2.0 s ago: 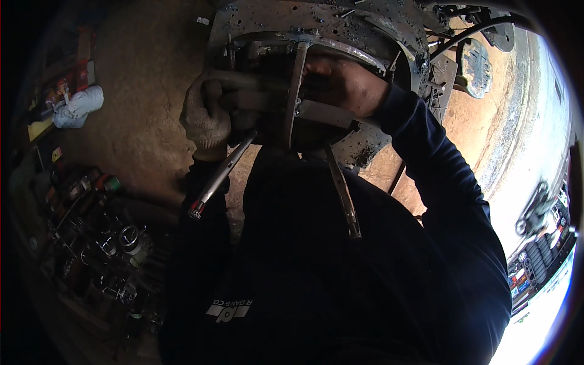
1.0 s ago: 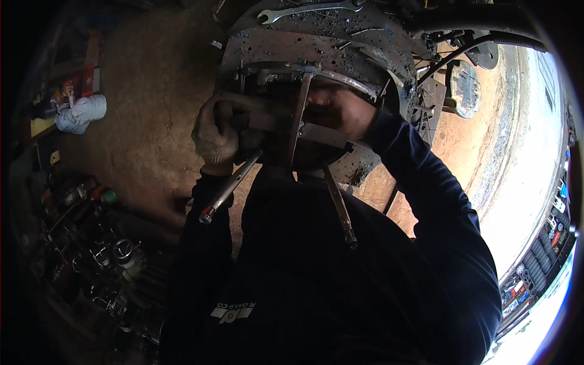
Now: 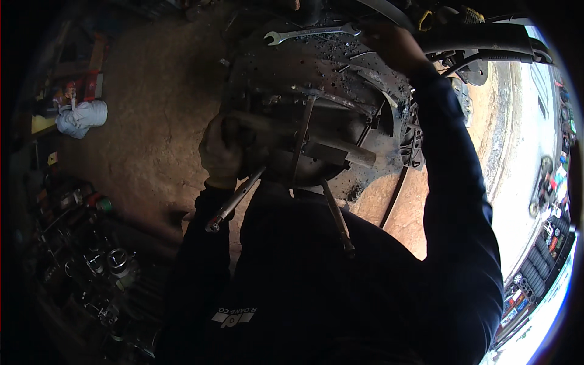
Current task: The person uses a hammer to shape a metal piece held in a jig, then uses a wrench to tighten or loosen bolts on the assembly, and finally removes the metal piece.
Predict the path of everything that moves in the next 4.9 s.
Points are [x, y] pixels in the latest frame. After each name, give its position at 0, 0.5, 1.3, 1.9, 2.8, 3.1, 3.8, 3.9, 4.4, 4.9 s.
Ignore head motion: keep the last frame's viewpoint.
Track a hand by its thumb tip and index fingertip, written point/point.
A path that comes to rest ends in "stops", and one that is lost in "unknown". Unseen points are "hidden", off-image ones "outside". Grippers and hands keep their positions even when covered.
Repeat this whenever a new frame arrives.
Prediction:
silver open-ended wrench: [313, 32] [312, 34] [387, 71] [336, 88] [351, 117] [352, 110] [322, 82] [315, 80] [329, 86] [354, 93]
right hand: [363, 41]/[359, 29] [344, 28]/[345, 22] [422, 89]/[416, 77] [351, 62]/[356, 56] [379, 98]/[382, 94] [398, 85]/[389, 87] [341, 32]/[344, 39] [328, 35]/[327, 29] [352, 53]/[350, 53] [392, 73]/[389, 59]

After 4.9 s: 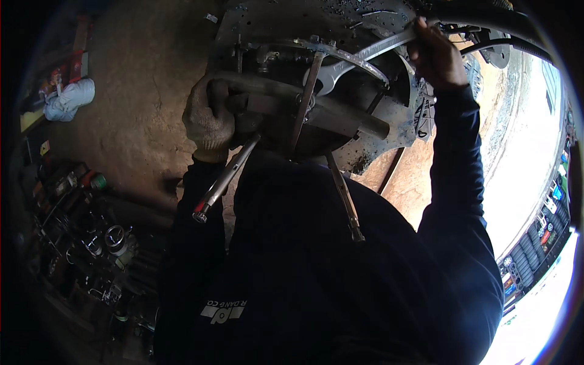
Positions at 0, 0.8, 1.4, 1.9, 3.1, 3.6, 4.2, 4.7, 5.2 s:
silver open-ended wrench: [370, 53] [314, 30] [358, 51] [324, 32] [368, 41] [303, 31] [361, 75] [361, 66] [341, 43]
right hand: [413, 37]/[411, 21] outside [402, 11]/[399, 10] outside [404, 4]/[401, 11] outside [401, 52]/[397, 58] [419, 28]/[405, 33] outside

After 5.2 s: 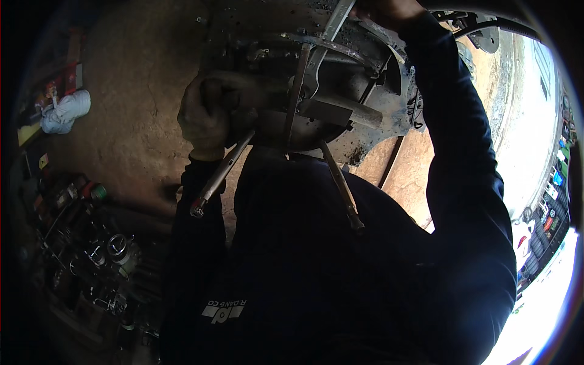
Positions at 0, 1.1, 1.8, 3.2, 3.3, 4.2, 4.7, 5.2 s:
silver open-ended wrench: [328, 36] [328, 37] [410, 21] [447, 117] [452, 111] [241, 71] [235, 15] [231, 88]
left hand: [213, 81]/[208, 72] [212, 82]/[206, 75] [185, 99]/[189, 90] [211, 77]/[217, 64] [212, 76]/[220, 65] [233, 99]/[228, 80] [231, 97]/[229, 82] [227, 95]/[228, 85]
right hand: outside outside [455, 34]/[447, 35] [501, 158]/[477, 134] [507, 188]/[480, 149] [264, 72]/[266, 51] [259, 76]/[263, 56] [262, 93]/[255, 64]

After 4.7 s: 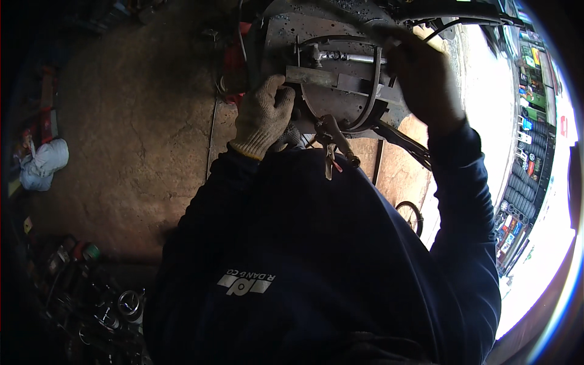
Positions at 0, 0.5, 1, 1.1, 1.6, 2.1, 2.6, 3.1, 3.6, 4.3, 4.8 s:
silver open-ended wrench: [351, 18] [340, 70] [355, 58] [341, 72] [488, 109] [414, 130] [411, 114] [437, 69] [402, 14] [362, 51] [337, 47]
left hand: [293, 92]/[283, 81] [288, 91]/[286, 83] [287, 93]/[282, 85] [288, 92]/[282, 84] [284, 82]/[275, 65] [265, 69]/[249, 68] [257, 71]/[244, 67] [269, 74]/[252, 69] [294, 77]/[277, 66] stops
right hand: [375, 60]/[366, 49] [373, 73]/[360, 54] [367, 81]/[356, 63] [371, 82]/[361, 64] [470, 128]/[466, 119] [424, 138]/[430, 131] [426, 118]/[428, 108] [449, 89]/[445, 82] [411, 14]/[406, 8] [366, 34]/[376, 19] [333, 39]/[330, 17]

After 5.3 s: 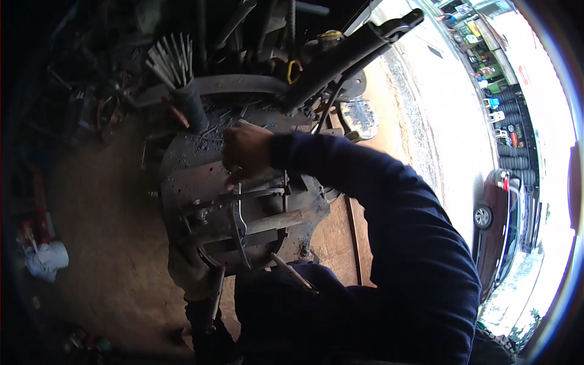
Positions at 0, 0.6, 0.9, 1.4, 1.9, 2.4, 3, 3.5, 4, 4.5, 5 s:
silver open-ended wrench: [237, 196] [237, 178] [237, 167] [236, 176] [224, 192] [257, 191] [252, 169] [223, 194] [219, 203] [262, 189] [252, 169]
left hand: [197, 239]/[181, 229] [198, 236]/[175, 224] [195, 233]/[178, 223] [190, 237]/[180, 229] [186, 237]/[184, 233] [184, 239]/[176, 231] [175, 240]/[171, 231] [177, 240]/[174, 232] [177, 239]/[174, 230] [176, 239]/[174, 232] [171, 240]/[171, 233]
right hand: [230, 188]/[235, 169] [255, 159]/[263, 150] [234, 163]/[238, 143] [231, 159]/[233, 131] [213, 189]/[204, 163] [252, 175]/[260, 162] [250, 150]/[257, 134] [215, 188]/[212, 159] [204, 195]/[205, 171] [265, 174]/[267, 165] [264, 150]/[274, 137]

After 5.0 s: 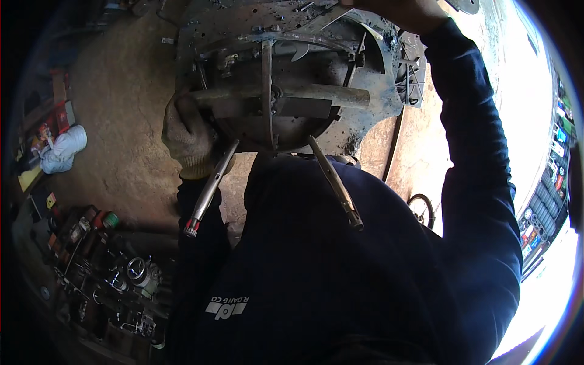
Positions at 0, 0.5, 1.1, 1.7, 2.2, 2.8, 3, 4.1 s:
silver open-ended wrench: [324, 20] [291, 33] [265, 42] [324, 50] [327, 51] [300, 29] [271, 39] [260, 48]
left hand: [183, 96]/[187, 88] [205, 96]/[191, 87] [201, 92]/[198, 93] [199, 92]/[193, 83] [191, 90]/[195, 88] [198, 92]/[192, 84] stops
right hand: [349, 1]/outside [287, 24]/[294, 2] [249, 37]/[255, 7] [330, 28]/[336, 19] [340, 34]/[346, 28] [296, 12]/outside [258, 23]/outside [240, 35]/[248, 15]

